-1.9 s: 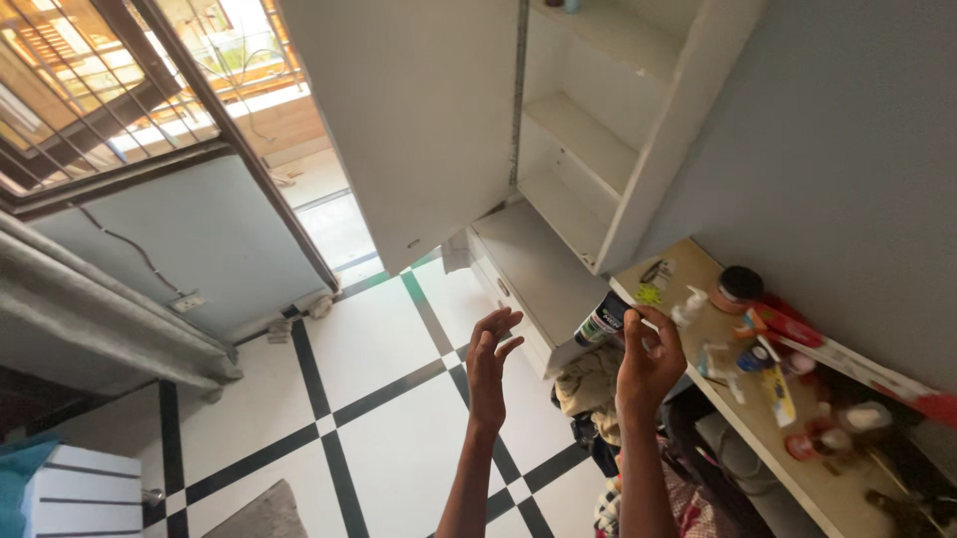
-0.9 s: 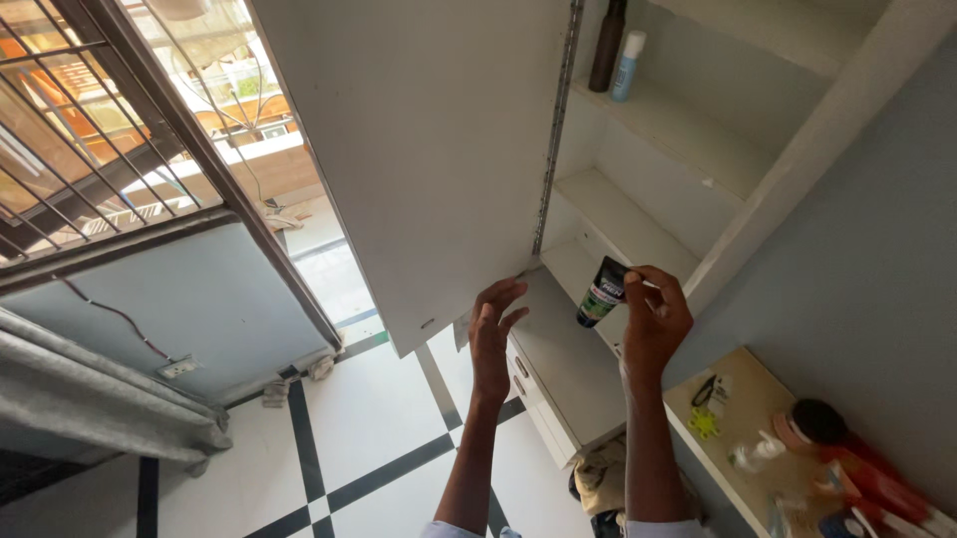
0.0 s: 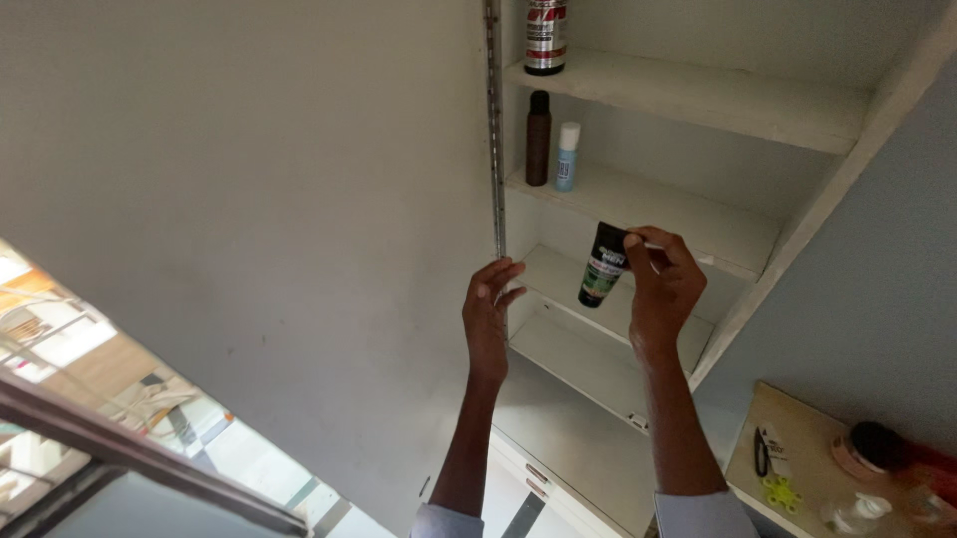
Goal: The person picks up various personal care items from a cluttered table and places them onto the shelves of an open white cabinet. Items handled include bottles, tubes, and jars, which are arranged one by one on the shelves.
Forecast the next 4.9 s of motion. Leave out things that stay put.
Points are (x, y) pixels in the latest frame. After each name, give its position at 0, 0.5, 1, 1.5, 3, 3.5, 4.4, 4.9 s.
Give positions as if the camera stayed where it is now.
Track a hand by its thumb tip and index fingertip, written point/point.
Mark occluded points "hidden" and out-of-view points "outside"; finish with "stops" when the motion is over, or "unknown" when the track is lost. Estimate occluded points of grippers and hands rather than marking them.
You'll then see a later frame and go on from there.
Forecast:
black and green face wash tube: (604, 265) (602, 148) (590, 47) (594, 42) (580, 35) (580, 35) (580, 35) hidden
left hand: (480, 282)/(505, 258) (486, 179)/(510, 158) (486, 122)/(510, 104) (487, 120)/(510, 103) (498, 293)/(521, 279) (510, 381)/(544, 359) outside outside
right hand: (631, 240)/(633, 233) (622, 107)/(623, 103) outside outside (627, 281)/(619, 267) (674, 399)/(666, 371) outside outside

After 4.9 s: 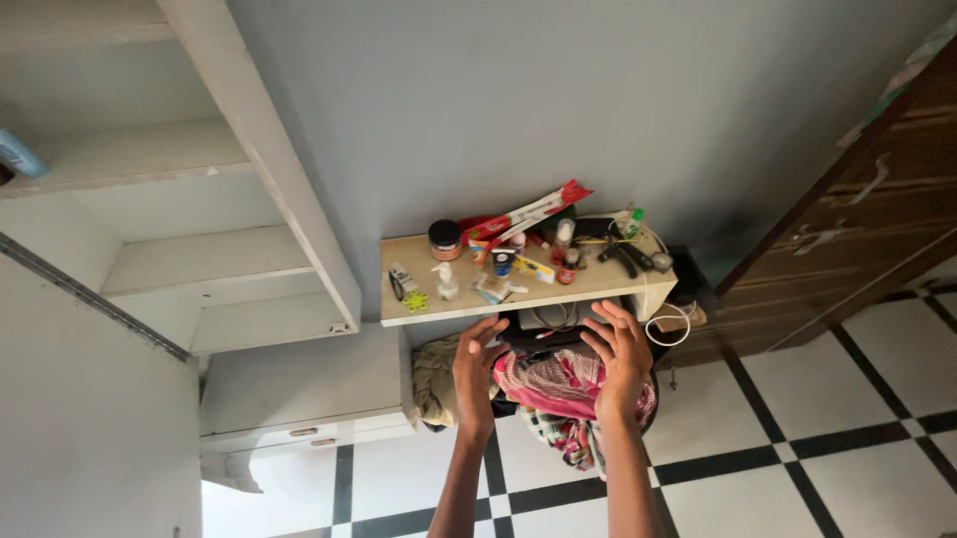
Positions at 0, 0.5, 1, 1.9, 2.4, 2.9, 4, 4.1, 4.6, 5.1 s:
blue and black Veet tube: (502, 262) (502, 262) (502, 262) (502, 262) (502, 262) (494, 267) (391, 297) (358, 303) (214, 279) (142, 207)
flat yellow packet: (532, 267) (532, 267) (532, 267) (532, 267) (532, 267) (521, 263) (514, 276) stops
left hand: (470, 342)/(492, 317) (529, 312)/(544, 294) (496, 291)/(504, 273) (476, 295)/(480, 289) (465, 280)/(469, 273) (461, 280)/(465, 274) (291, 372)/(303, 338) (250, 386)/(266, 349) (72, 411)/(107, 355) (18, 310)/(53, 270)
right hand: (623, 320)/(609, 305) (670, 311)/(651, 298) (622, 269)/(602, 263) (550, 288)/(541, 288) (522, 280)/(521, 274) (506, 276)/(506, 271) (408, 298)/(409, 290) (377, 303)/(377, 295) (239, 277)/(242, 268) (168, 208)/(166, 196)

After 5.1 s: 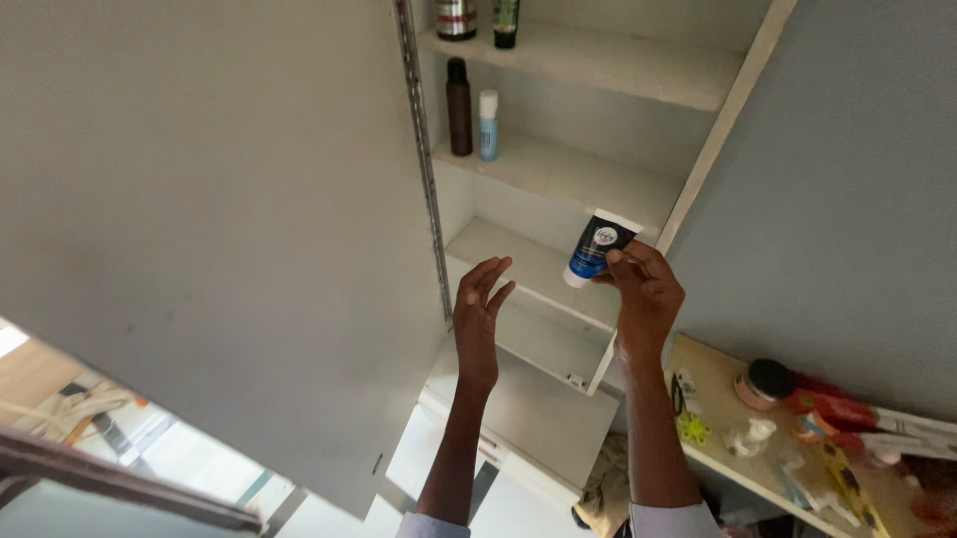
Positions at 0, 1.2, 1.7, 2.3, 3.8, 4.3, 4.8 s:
blue and black Veet tube: (600, 247) (561, 0) outside outside stops
left hand: (470, 290)/(494, 259) (437, 119)/(468, 99) (434, 117)/(469, 99) (457, 168)/(487, 151) (710, 421)/(728, 413) (787, 452)/(786, 441) (786, 435)/(782, 427)
right hand: (615, 256)/(617, 242) outside outside (595, 122)/(593, 115) (913, 523)/(890, 501) (872, 499)/(857, 484) (825, 456)/(828, 439)

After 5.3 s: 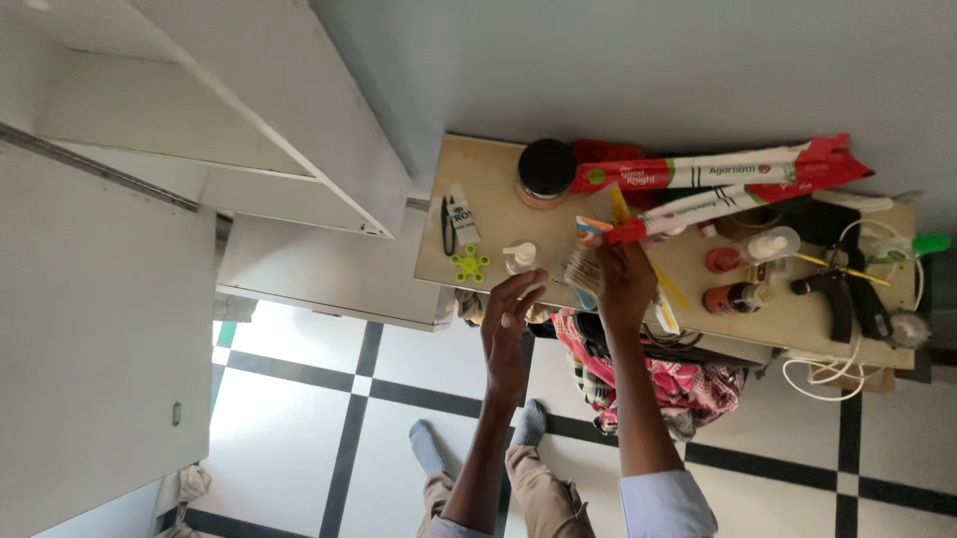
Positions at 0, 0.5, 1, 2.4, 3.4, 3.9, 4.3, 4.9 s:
orange face scrub tube: (594, 232) (568, 271) (338, 298) hidden hidden hidden hidden hidden
left hand: (506, 312)/(527, 275) (387, 381)/(425, 313) (36, 497)/(117, 392) unknown
right hand: (602, 247)/(606, 246) (578, 299)/(585, 279) (319, 347)/(328, 315) unknown

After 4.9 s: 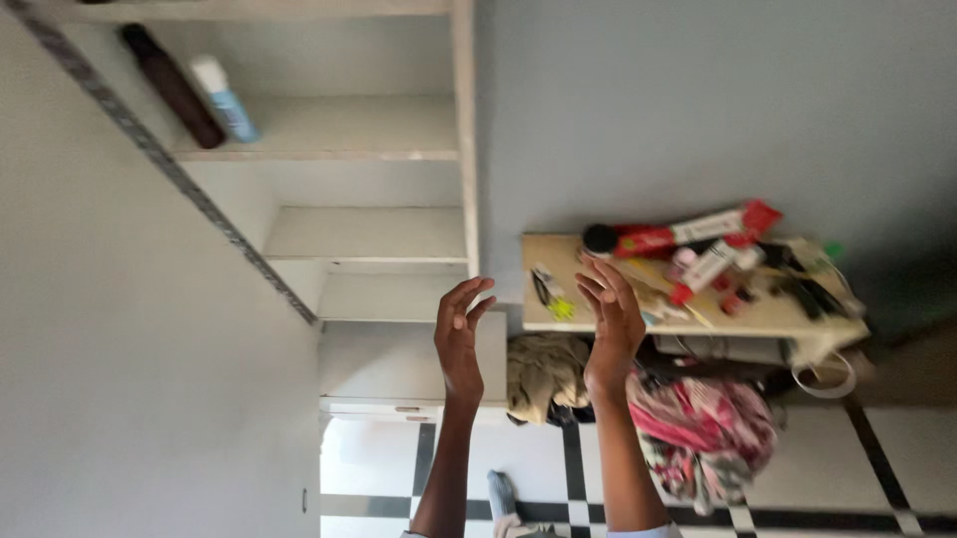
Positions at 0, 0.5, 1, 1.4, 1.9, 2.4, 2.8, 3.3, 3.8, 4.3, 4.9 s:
pink roll-on deodorant: (683, 263) (683, 263) (683, 263) (683, 263) (683, 263) (683, 263) (683, 263) (683, 263) (675, 253) (696, 240) (693, 219)
left hand: (459, 316)/(475, 280) (566, 369)/(582, 338) (715, 394)/(713, 359) (767, 408)/(755, 374) (761, 373)/(751, 345) (702, 313)/(699, 296) (676, 286)/(674, 275) (660, 246)/(659, 240) (638, 224)/(640, 221) (648, 218)/(649, 213) (617, 234)/(617, 218)
right hand: (610, 296)/(599, 267) (737, 378)/(719, 345) (924, 407)/(884, 372) outside/(914, 377) (928, 379)/(890, 358) (830, 325)/(812, 311) (752, 297)/(759, 281) (703, 259)/(713, 238) (675, 251)/(688, 230) (695, 237)/(711, 221) (700, 233)/(718, 199)

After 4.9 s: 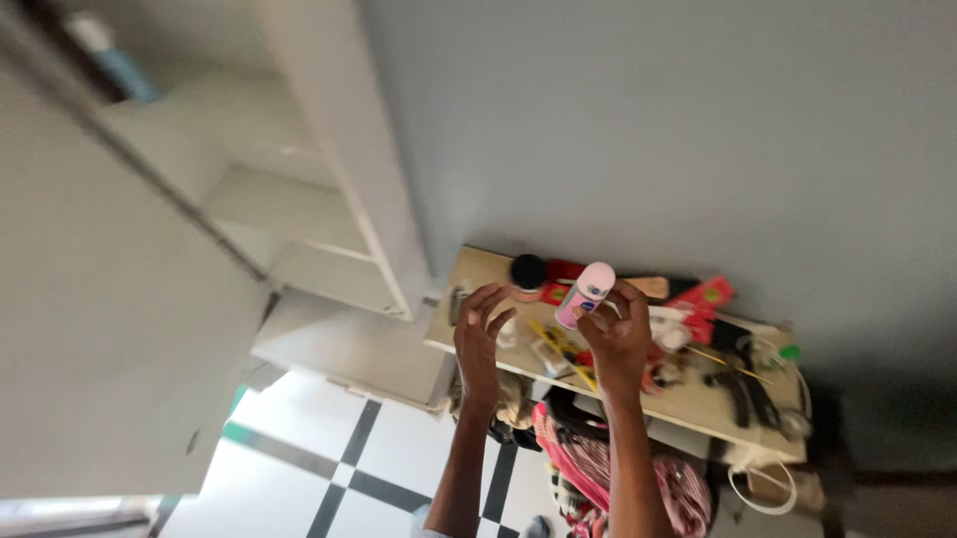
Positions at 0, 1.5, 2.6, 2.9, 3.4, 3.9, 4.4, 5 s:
pink roll-on deodorant: (586, 296) (214, 93) outside outside stops
left hand: (471, 310)/(492, 286) (51, 204)/(103, 162) outside/(57, 37) (5, 84)/(64, 46) (105, 195)/(158, 161) (214, 282)/(259, 248) (336, 350)/(386, 322) (451, 452)/(500, 408)
right hand: (580, 316)/(607, 283) (182, 122)/(210, 77) outside outside (227, 167)/(238, 140) (364, 273)/(376, 250) (519, 415)/(536, 379) outside/(693, 516)

